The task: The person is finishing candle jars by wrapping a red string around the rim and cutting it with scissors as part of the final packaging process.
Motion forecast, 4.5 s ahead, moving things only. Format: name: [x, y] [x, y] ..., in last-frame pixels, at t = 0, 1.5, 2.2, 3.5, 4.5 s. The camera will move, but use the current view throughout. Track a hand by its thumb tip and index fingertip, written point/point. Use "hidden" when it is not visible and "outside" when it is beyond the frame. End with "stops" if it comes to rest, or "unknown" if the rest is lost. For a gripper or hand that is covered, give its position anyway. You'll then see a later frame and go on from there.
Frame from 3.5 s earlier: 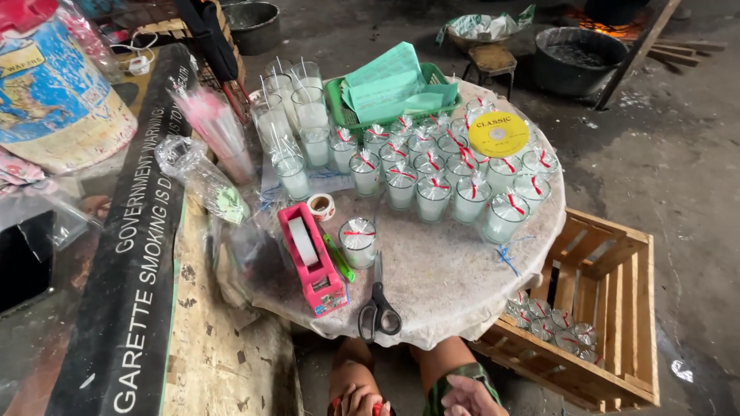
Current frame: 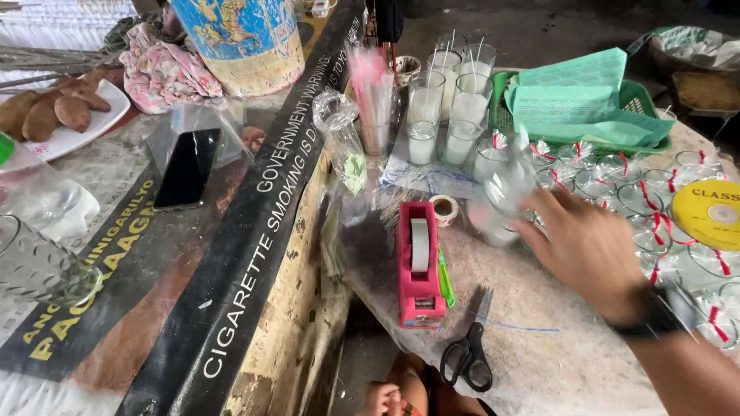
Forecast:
glass candle jar in clear plastic wrap: [504, 191] [546, 327] stops
pink tape dispenser: [420, 263] [420, 263] [410, 249] [419, 260] [419, 260]
left hand: [395, 394]/[396, 386] [474, 214]/[465, 218] [421, 244]/[420, 252] [545, 317]/[526, 302] [548, 278]/[560, 278]
right hand: [514, 221]/[531, 209] [531, 375]/[553, 346] [403, 314]/[393, 306] [561, 300]/[573, 283] [615, 338]/[613, 330]

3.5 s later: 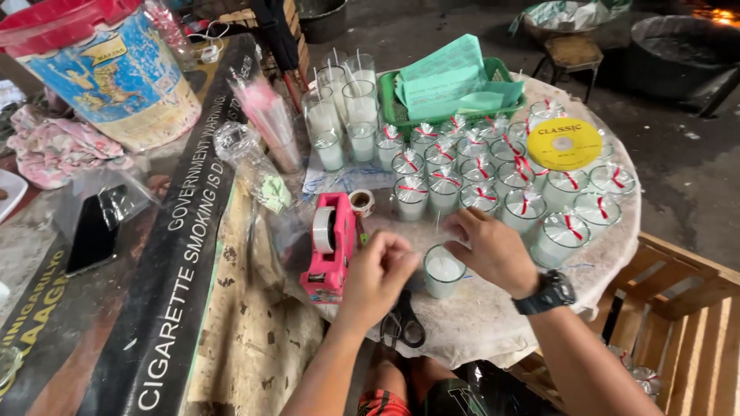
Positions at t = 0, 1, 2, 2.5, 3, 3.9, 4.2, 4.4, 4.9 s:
glass candle jar in clear plastic wrap: [443, 272] [443, 272] [451, 280] [450, 278] [450, 282] [454, 286] [455, 286] [458, 291] [464, 290]
left hand: [419, 258]/[406, 252] [422, 229]/[434, 226] [451, 278]/[452, 243] [444, 281]/[432, 247] [441, 259]/[442, 256] [455, 272]/[447, 268] [449, 271]/[454, 268] [460, 279]/[458, 270] [463, 277]/[466, 275]
right hand: [447, 245]/[451, 228] [472, 257]/[471, 252] [468, 268]/[452, 256] [467, 276]/[467, 265] [454, 263]/[447, 255] [457, 261]/[457, 259] [473, 260]/[473, 229] [462, 258]/[456, 256] [486, 275]/[474, 268]

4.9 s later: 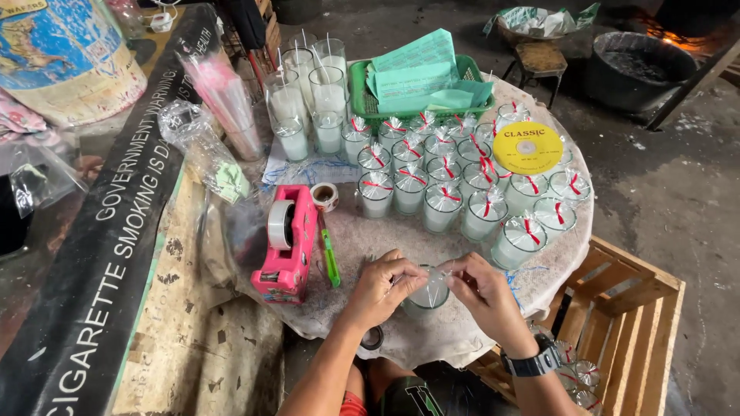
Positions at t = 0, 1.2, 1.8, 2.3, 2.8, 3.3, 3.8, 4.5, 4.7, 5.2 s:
glass candle jar in clear plastic wrap: [425, 291] [421, 296] [423, 294] [427, 296] [422, 299] [417, 303] [420, 301] [424, 322] [424, 332] [448, 326]
left hand: [424, 280]/[428, 277] [418, 288]/[411, 269] [417, 282]/[411, 269] [423, 283]/[423, 277] [422, 289]/[414, 285] [417, 285]/[410, 285] [405, 274]/[420, 280] [400, 286]/[399, 290] [407, 298]/[410, 292] [369, 248]/[383, 265]
right hand: [448, 277]/[436, 270] [431, 286]/[427, 276] [433, 281]/[431, 285] [437, 286]/[429, 271] [430, 291]/[422, 272] [425, 295]/[418, 272] [433, 278]/[425, 274] [428, 319]/[408, 311] [439, 325]/[425, 315] [451, 322]/[441, 319]

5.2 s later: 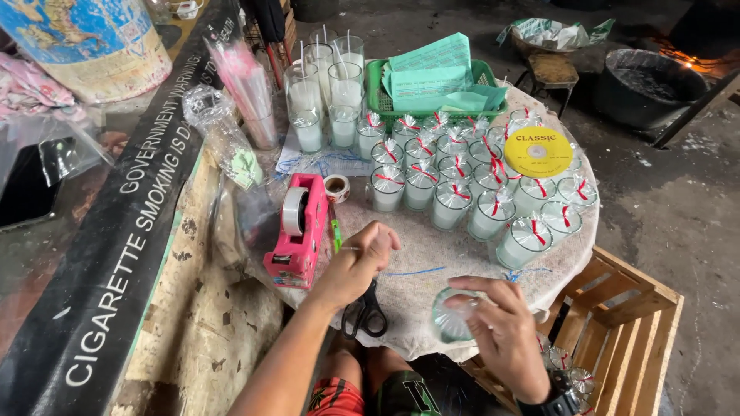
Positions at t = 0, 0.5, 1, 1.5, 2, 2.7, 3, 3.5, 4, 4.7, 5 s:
glass candle jar in clear plastic wrap: [456, 314] [395, 353] [413, 338] [410, 328] [429, 306] [440, 366] [428, 288] [425, 264] [437, 269] [443, 272] [443, 274]
left hand: [383, 235]/[394, 254] [393, 219]/[419, 258] [375, 221]/[400, 258] [390, 245]/[411, 265] [388, 273]/[391, 299] [426, 285]/[423, 293] [420, 279]/[404, 278] [448, 300]/[444, 300] [449, 316]/[454, 327] [418, 267]/[422, 289] [409, 260]/[411, 279]
right hand: [459, 310]/[449, 307] [399, 343]/[381, 348] [418, 333]/[399, 335] [418, 312]/[402, 308] [458, 279]/[442, 279] [478, 304]/[456, 313] [457, 274]/[445, 274] [462, 249]/[454, 261] [459, 254]/[468, 275] [449, 263]/[437, 265] [455, 289]/[438, 270]

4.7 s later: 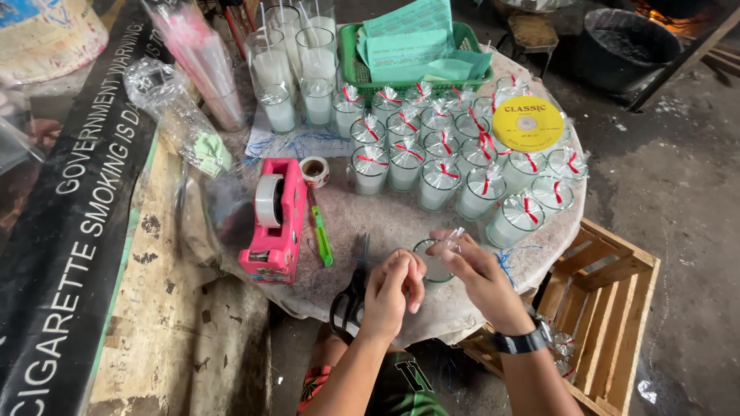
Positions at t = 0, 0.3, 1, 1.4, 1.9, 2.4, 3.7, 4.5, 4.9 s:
glass candle jar in clear plastic wrap: [434, 261] [434, 264] [432, 272] [435, 271] [443, 268] [440, 276] [444, 271] [443, 282] [440, 283]
left hand: [407, 257]/[412, 281] [397, 250]/[400, 270] [461, 332]/[454, 332] [437, 324]/[429, 331] [435, 284]/[431, 305] [424, 267]/[422, 256] [450, 275]/[442, 276] [451, 253]/[439, 252] [445, 256]/[437, 267]
right hand: [441, 252]/[426, 254] [447, 279]/[429, 259] [436, 256]/[446, 271] [440, 261]/[430, 257] [440, 279]/[436, 274] [444, 266]/[438, 268] [446, 258]/[443, 259] [455, 266]/[452, 263] [455, 272]/[456, 263]

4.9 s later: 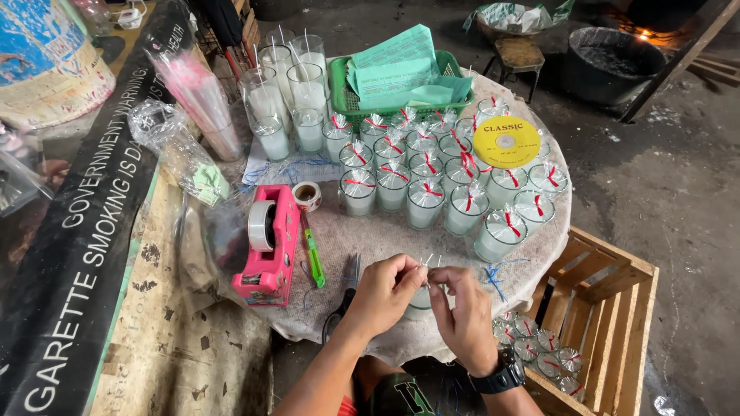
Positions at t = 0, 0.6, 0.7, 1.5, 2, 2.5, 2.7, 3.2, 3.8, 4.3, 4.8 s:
left hand: [425, 271]/[419, 282] [409, 278]/[395, 276] [411, 274]/[394, 272] [393, 252]/[380, 241] [420, 262]/[418, 268] [402, 277]/[403, 278] [419, 291]/[418, 290] [425, 274]/[416, 277] [427, 275]/[420, 285] [414, 268]/[400, 262] [373, 282]/[355, 263]
right hand: [435, 286]/[437, 278] [468, 309]/[451, 320] [469, 317]/[449, 334] [514, 352]/[487, 340] [435, 315]/[423, 305] [430, 281]/[426, 286] [422, 282]/[425, 286] [437, 285]/[435, 282] [429, 295]/[433, 287] [480, 332]/[480, 347] [493, 335]/[492, 339]

